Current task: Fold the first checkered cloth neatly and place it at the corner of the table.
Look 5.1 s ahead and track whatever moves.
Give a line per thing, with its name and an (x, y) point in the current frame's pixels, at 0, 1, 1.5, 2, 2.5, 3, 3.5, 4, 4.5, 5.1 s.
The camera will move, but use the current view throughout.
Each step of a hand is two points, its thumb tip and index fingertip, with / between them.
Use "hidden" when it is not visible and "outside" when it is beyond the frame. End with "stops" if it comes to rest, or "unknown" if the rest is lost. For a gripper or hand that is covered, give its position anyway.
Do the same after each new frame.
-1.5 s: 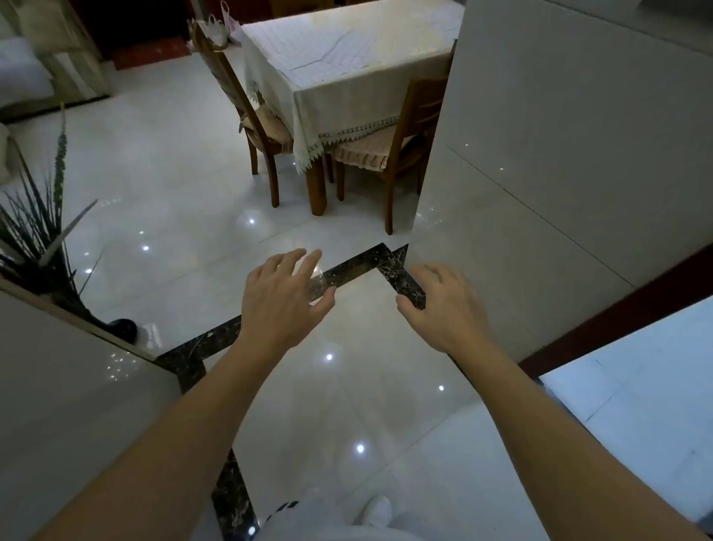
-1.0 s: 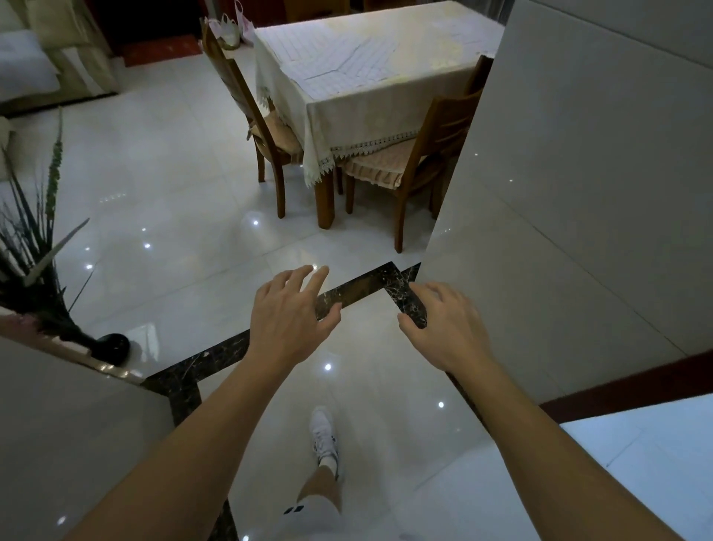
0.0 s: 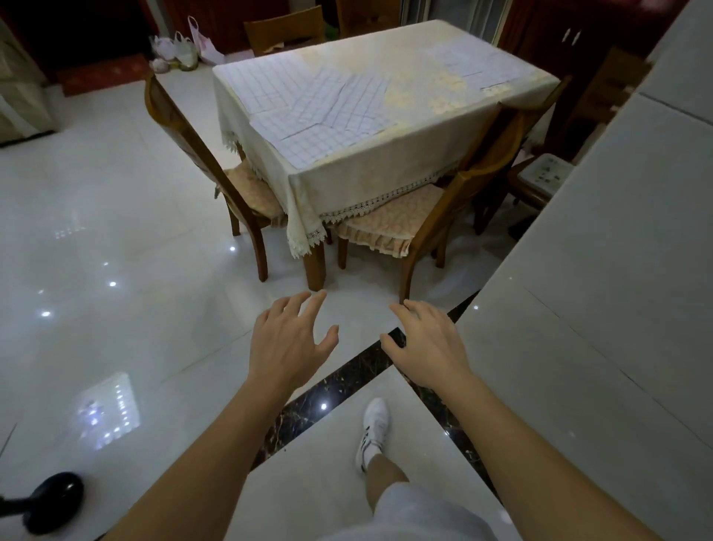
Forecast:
white cloth with black checkered lines: (342, 100) (342, 100) (342, 100) (342, 100) (342, 100) (342, 100) (339, 103) (330, 102) (318, 107) (308, 118)
left hand: (336, 326)/(319, 292) (331, 171)/(320, 157) (295, 118)/(289, 109) (305, 105)/(303, 97) (301, 117)/(306, 108) (306, 122)/(314, 111) (303, 124)/(313, 114) (297, 114)/(306, 113) (282, 117)/(288, 122) (280, 95)/(287, 95)
right hand: (383, 332)/(394, 303) (371, 181)/(376, 170) (331, 130)/(338, 123) (339, 114)/(347, 106) (337, 115)/(343, 108) (326, 124)/(334, 115) (328, 126)/(334, 119) (338, 135)/(333, 121) (335, 145)/(327, 132) (333, 107)/(328, 110)

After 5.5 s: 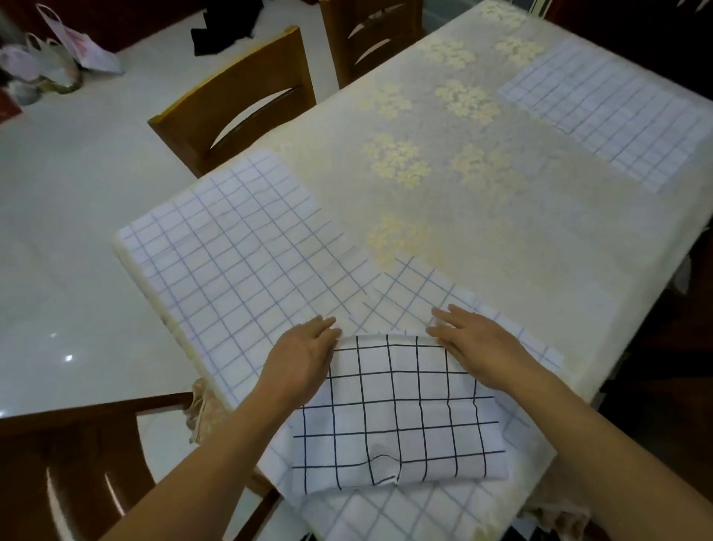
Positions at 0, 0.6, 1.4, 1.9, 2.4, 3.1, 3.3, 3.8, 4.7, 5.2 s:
white cloth with black checkered lines: (396, 411) (388, 397) (395, 396) stops
left hand: (331, 345)/(334, 331) (363, 410)/(348, 369) (361, 475)/(354, 420) (366, 464)/(358, 416) (359, 474)/(348, 417) (367, 428)/(353, 376) (382, 382)/(365, 336) (388, 417)/(371, 368) (458, 376)/(487, 363) (482, 371)/(506, 370)
right hand: (442, 341)/(427, 326) (430, 392)/(440, 352) (429, 475)/(430, 416) (416, 463)/(427, 411) (434, 470)/(448, 410) (435, 414)/(456, 364) (404, 376)/(425, 331) (409, 402)/(429, 354) (508, 414)/(527, 392) (491, 396)/(511, 394)

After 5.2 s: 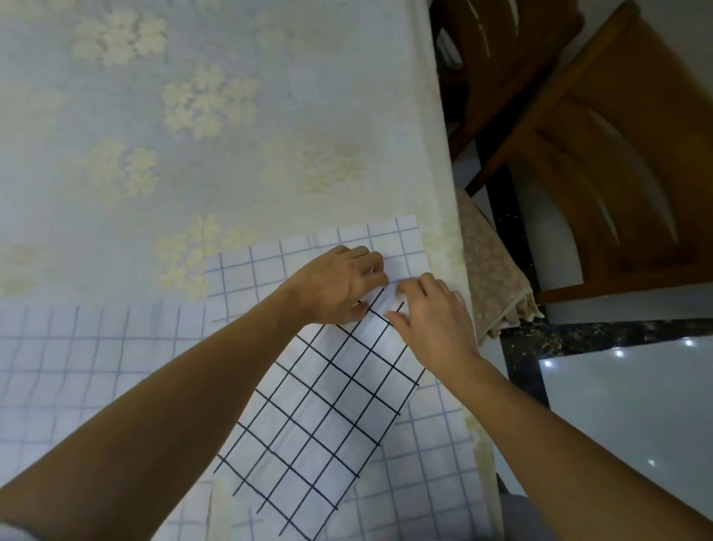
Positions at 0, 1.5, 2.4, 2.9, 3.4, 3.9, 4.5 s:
left hand: (364, 302)/(382, 279) (256, 391)/(299, 360) (328, 364)/(329, 318) (315, 340)/(295, 292) (328, 348)/(318, 299) (309, 390)/(284, 341) (277, 399)/(246, 373)
right hand: (390, 313)/(403, 293) (387, 460)/(353, 401) (336, 397)/(358, 342) (348, 409)/(378, 348) (353, 422)/(375, 359) (341, 449)/(347, 383) (317, 352)/(302, 342)

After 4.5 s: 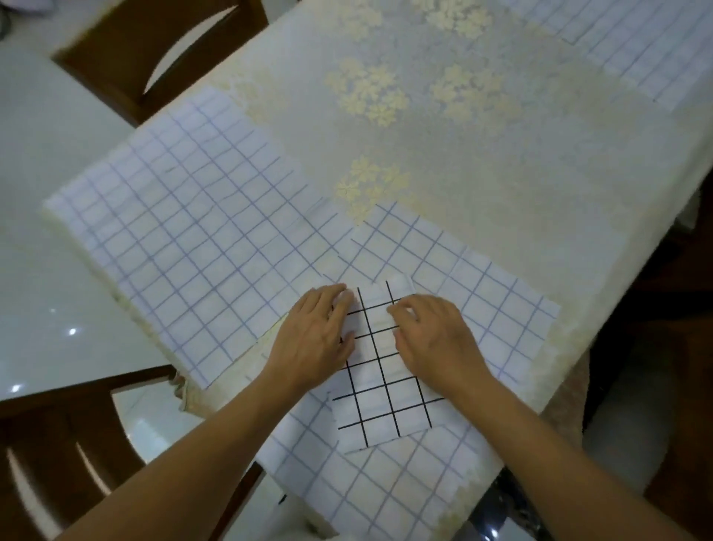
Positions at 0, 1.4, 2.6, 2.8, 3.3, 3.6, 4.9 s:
white cloth with black checkered lines: (377, 363) (370, 343) (372, 373) stops
left hand: (348, 334)/(344, 297) (351, 283)/(355, 273) (367, 418)/(361, 378) (370, 380)/(362, 337) (358, 373)/(338, 329) (371, 378)/(354, 334) (313, 380)/(303, 386)
right hand: (403, 329)/(398, 313) (365, 278)/(360, 272) (405, 404)/(398, 376) (389, 368)/(384, 332) (379, 377)/(400, 321) (374, 370)/(382, 324) (423, 350)/(429, 354)

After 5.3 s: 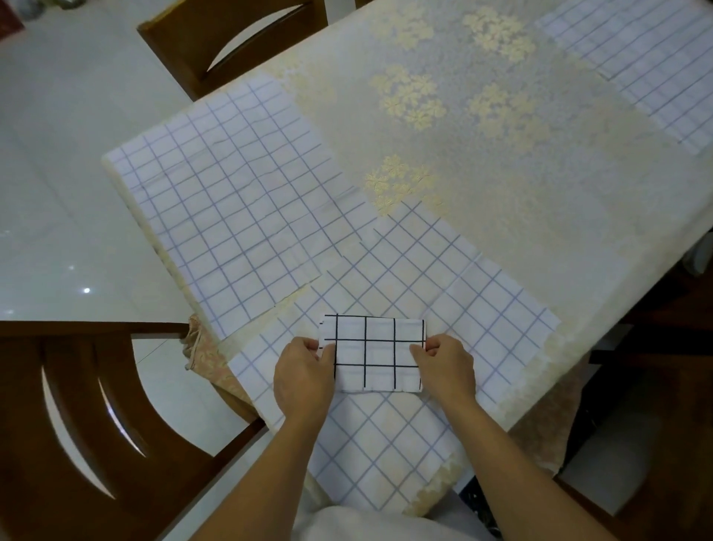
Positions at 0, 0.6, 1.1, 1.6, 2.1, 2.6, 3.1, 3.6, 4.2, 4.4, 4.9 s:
white cloth with black checkered lines: (373, 354) (387, 329) (376, 354) (332, 449) outside outside outside outside outside outside outside
left hand: (327, 343)/(317, 348) (329, 319)/(327, 326) (315, 330)/(313, 356) (256, 456)/(266, 479) outside outside outside outside outside outside outside
right hand: (416, 344)/(421, 351) (436, 321)/(435, 333) (436, 344)/(416, 359) (393, 414)/(387, 439) (243, 499)/(267, 528) outside outside outside outside outside outside

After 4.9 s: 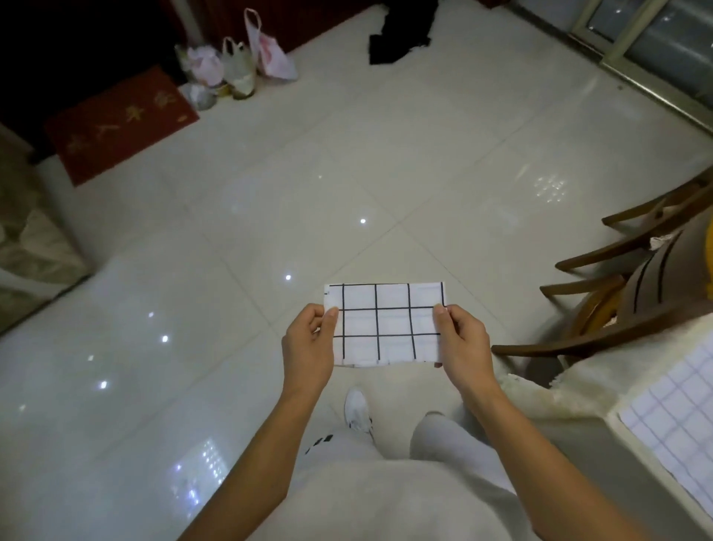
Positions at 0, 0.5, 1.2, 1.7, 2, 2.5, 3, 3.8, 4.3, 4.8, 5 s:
white cloth with black checkered lines: (384, 323) (476, 230) (607, 121) (635, 53) (657, 7) outside outside outside outside outside outside
left hand: (332, 310)/(331, 332) (436, 201)/(432, 216) (575, 91)/(563, 104) (609, 27)/(595, 37) outside outside outside outside outside outside outside
right hand: (437, 307)/(438, 338) (532, 233)/(515, 257) (658, 131)/(633, 149) (680, 63)/(658, 81) (699, 19)/(681, 40) outside outside outside outside outside outside

